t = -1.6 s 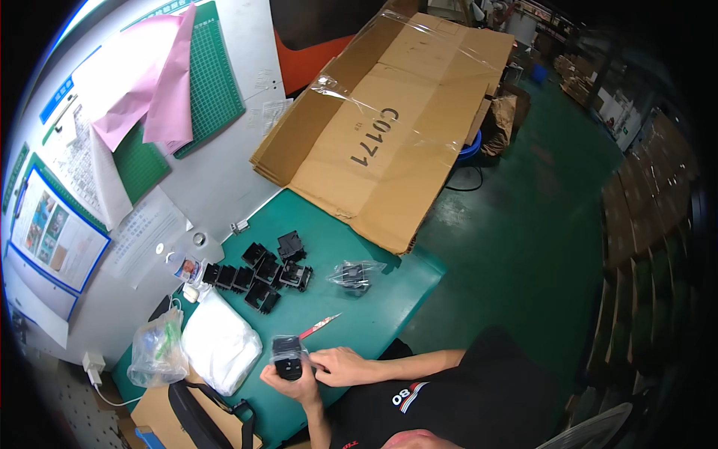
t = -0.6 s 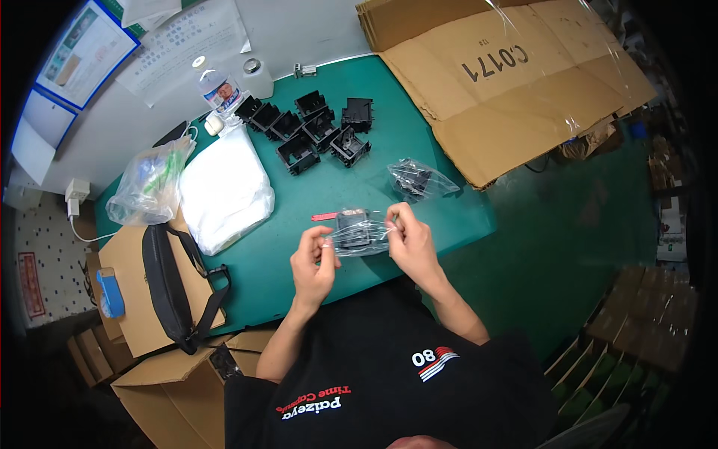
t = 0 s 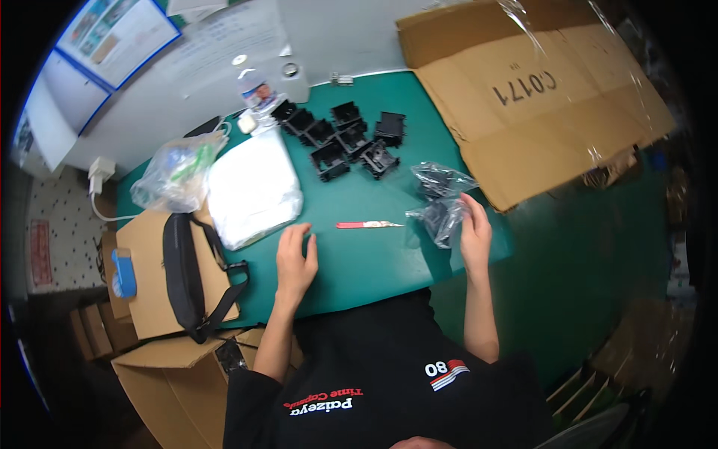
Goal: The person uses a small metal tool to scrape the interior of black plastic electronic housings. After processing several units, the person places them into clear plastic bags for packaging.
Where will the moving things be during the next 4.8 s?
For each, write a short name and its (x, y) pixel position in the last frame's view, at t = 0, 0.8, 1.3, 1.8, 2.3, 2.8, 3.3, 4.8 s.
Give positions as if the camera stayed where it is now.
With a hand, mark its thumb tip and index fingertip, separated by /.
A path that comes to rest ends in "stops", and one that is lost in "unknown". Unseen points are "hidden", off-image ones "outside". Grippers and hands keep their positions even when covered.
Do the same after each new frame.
black plastic housing: (379, 161) (379, 161) (379, 161) (379, 161) (379, 161) (379, 161) (379, 161) (368, 253)
clear plastic bag: (439, 221) (452, 208) stops
clear plastic bag: hidden (265, 220) (337, 291) (333, 258) (339, 273) (348, 261) (349, 255) (381, 230)
left hand: (310, 238)/(308, 225) (267, 221)/(265, 218) (330, 269)/(319, 249) (326, 264)/(321, 272) (339, 262)/(339, 273) (327, 265)/(323, 268) (324, 252)/(322, 244) (361, 271)/(354, 241)
right hand: (466, 212)/(463, 195) (388, 257)/(391, 245) (338, 270)/(339, 276) (363, 239)/(378, 221) (344, 273)/(351, 273) (369, 251)/(367, 243) (373, 248)/(370, 237) (394, 226)/(375, 224)

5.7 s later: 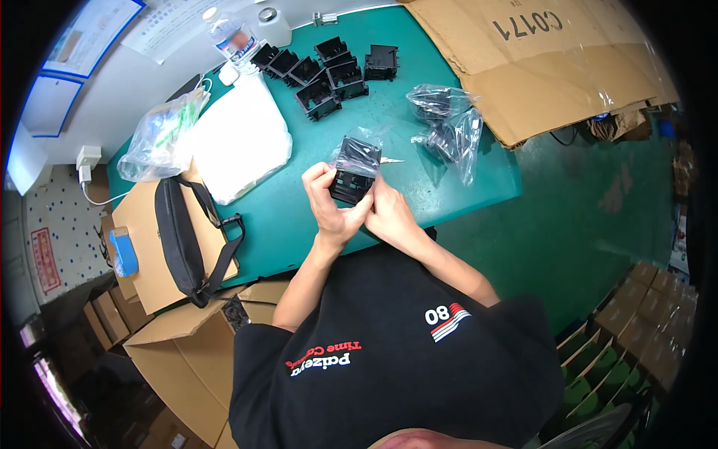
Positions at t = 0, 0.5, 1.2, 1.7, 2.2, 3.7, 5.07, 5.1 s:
black plastic housing: (355, 172) (375, 177) (423, 178) (438, 161) stops
clear plastic bag: (358, 156) (374, 171) (423, 179) (439, 161) stops
clear plastic bag: hidden hidden hidden hidden (246, 144) (336, 193) (344, 194) (343, 191)
red-handled metal scraper: (384, 161) (384, 161) (366, 162) (324, 166) stops
left hand: (365, 186)/(337, 170) (352, 186)/(344, 178) (371, 190)/(364, 161) (301, 183)/(289, 164) (254, 140)/(251, 140) (314, 198)/(317, 200) (314, 195)/(312, 192) (309, 194)/(307, 190)
right hand: (361, 194)/(368, 182) (386, 177)/(391, 177) (455, 170)/(437, 158) (463, 165)/(468, 136) (365, 192)/(359, 183) (356, 166)/(361, 159) (370, 187)/(370, 183) (375, 183)/(374, 179)

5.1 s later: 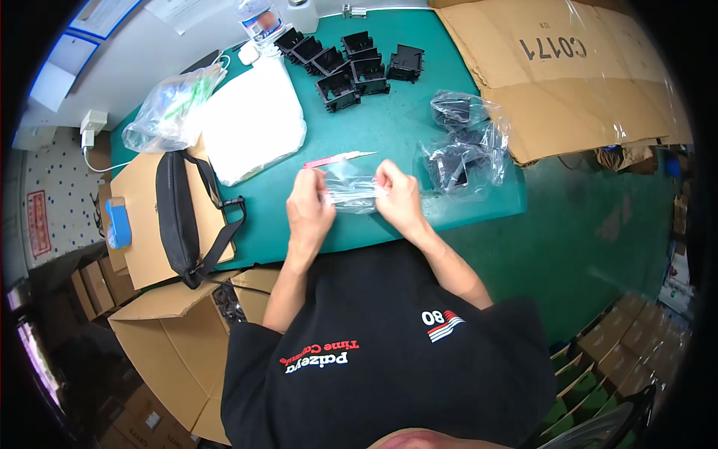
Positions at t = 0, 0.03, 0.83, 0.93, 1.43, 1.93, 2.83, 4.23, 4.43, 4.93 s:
black plastic housing: (338, 91) (338, 91) (335, 101) (334, 115) (367, 193) (351, 178) (388, 154) (421, 128) stops
clear plastic bag: (352, 189) (352, 186) (390, 177) (389, 177) (372, 169) (358, 166) (385, 158) (416, 128) stops
clear plastic bag: hidden hidden hidden hidden hidden hidden hidden (256, 126) (263, 146) (346, 224)
left hand: (322, 187)/(321, 183) (317, 185)/(316, 180) (340, 111)/(332, 108) (334, 130)/(327, 106) (357, 213)/(355, 181) (351, 198)/(341, 167) (366, 191)/(352, 172) (269, 130)/(259, 120) (268, 147)/(266, 137) (324, 199)/(320, 171)
right hand: (379, 185)/(380, 181) (384, 182)/(385, 178) (405, 173)/(394, 160) (403, 173)/(392, 162) (392, 163)/(372, 162) (370, 200)/(372, 171) (401, 162)/(408, 165) (373, 188)/(369, 182) (375, 192)/(376, 182) (346, 200)/(344, 193)

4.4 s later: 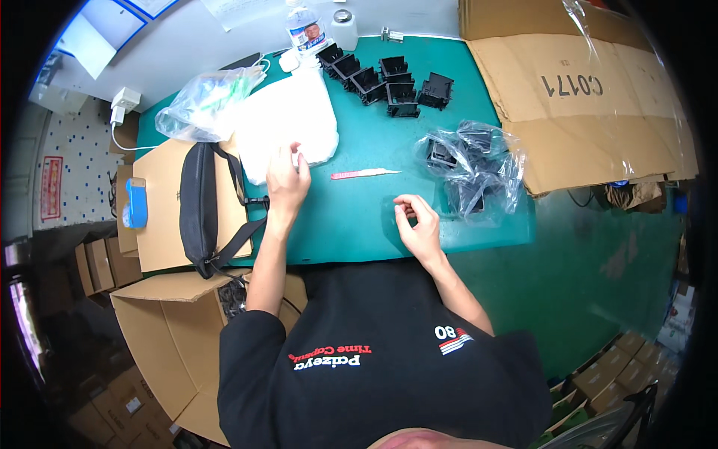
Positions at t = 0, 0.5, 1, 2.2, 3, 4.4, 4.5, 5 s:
black plastic housing: (403, 99) (403, 99) (403, 99) (403, 99) (408, 108) (393, 179) (404, 182) (411, 200)
clear plastic bag: (294, 152) (366, 236) (359, 203) (379, 198) (406, 201) (397, 175) (404, 181) (409, 196)
left hand: (299, 153)/(298, 144) (348, 209)/(346, 183) (333, 202)/(328, 213) (361, 191)/(361, 178) (403, 124)/(406, 104) (395, 194)/(382, 168) (395, 201)/(390, 181) (395, 194)/(389, 175)
right hand: (396, 209)/(397, 200) (368, 213)/(367, 207) (399, 176)/(407, 170) (391, 193)/(394, 171) (425, 189)/(413, 207) (381, 211)/(400, 195) (391, 200)/(409, 195) (430, 189)/(442, 170)

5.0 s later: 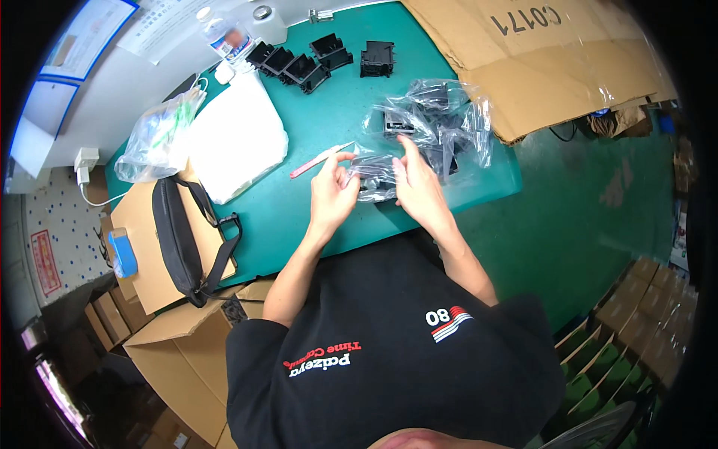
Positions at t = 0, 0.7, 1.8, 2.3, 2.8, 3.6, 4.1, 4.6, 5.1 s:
black plastic housing: (376, 178) (402, 161) stops
black plastic housing: (305, 72) (305, 72) (305, 72) (305, 72) (305, 72) (307, 71) (305, 144) (325, 212) (319, 192)
clear plastic bag: (374, 175) (399, 161) stops
clear plastic bag: hidden (240, 145) (305, 201) (315, 199) (318, 194) (339, 214) (346, 190) (330, 183) (316, 174)
left hand: (360, 176)/(350, 158) (250, 138)/(248, 141) (273, 204)/(278, 211) (305, 200)/(295, 212) (303, 195)/(291, 195) (316, 82)/(305, 67) (317, 161)/(274, 125) (326, 232)/(314, 194) (328, 202)/(304, 176)
right hand: (394, 163)/(403, 140) (341, 217)/(339, 213) (336, 174)/(343, 167) (335, 197)/(337, 193) (339, 185)/(341, 176) (354, 193)/(336, 185) (359, 174)/(346, 174) (343, 183)/(331, 166) (351, 190)/(348, 167)

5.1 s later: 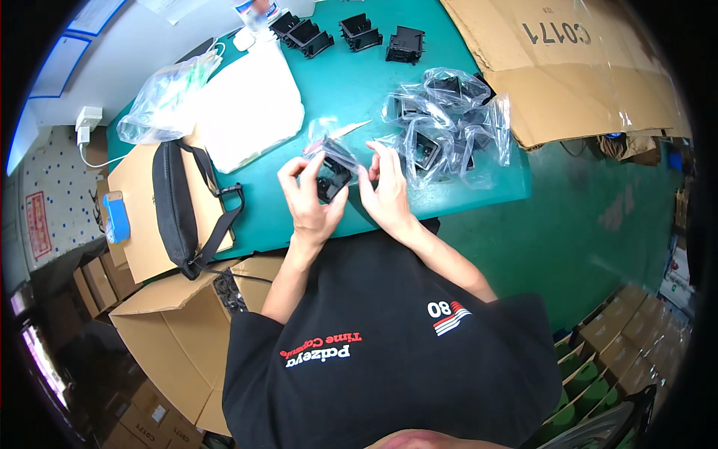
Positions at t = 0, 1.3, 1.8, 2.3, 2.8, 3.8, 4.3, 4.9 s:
black plastic housing: (332, 171) (352, 152) (362, 144) (363, 145) (379, 126) stops
clear plastic bag: (331, 152) (351, 147) (360, 138) (363, 141) (377, 127) stops
clear plastic bag: hidden hidden hidden hidden hidden (319, 218) (337, 200) (320, 192)
left hand: (339, 182)/(318, 152) (338, 180)/(328, 169) (335, 154)/(330, 130) (360, 185)/(344, 146) (329, 139)/(322, 120) (334, 191)/(327, 168) (304, 194)/(319, 196) (342, 205)/(334, 198)
right hand: (364, 172)/(363, 148) (376, 152)/(377, 128) (377, 165)/(383, 126) (379, 162)/(379, 134) (381, 180)/(381, 164) (332, 210)/(334, 198) (355, 171)/(355, 190) (319, 201)/(329, 192)

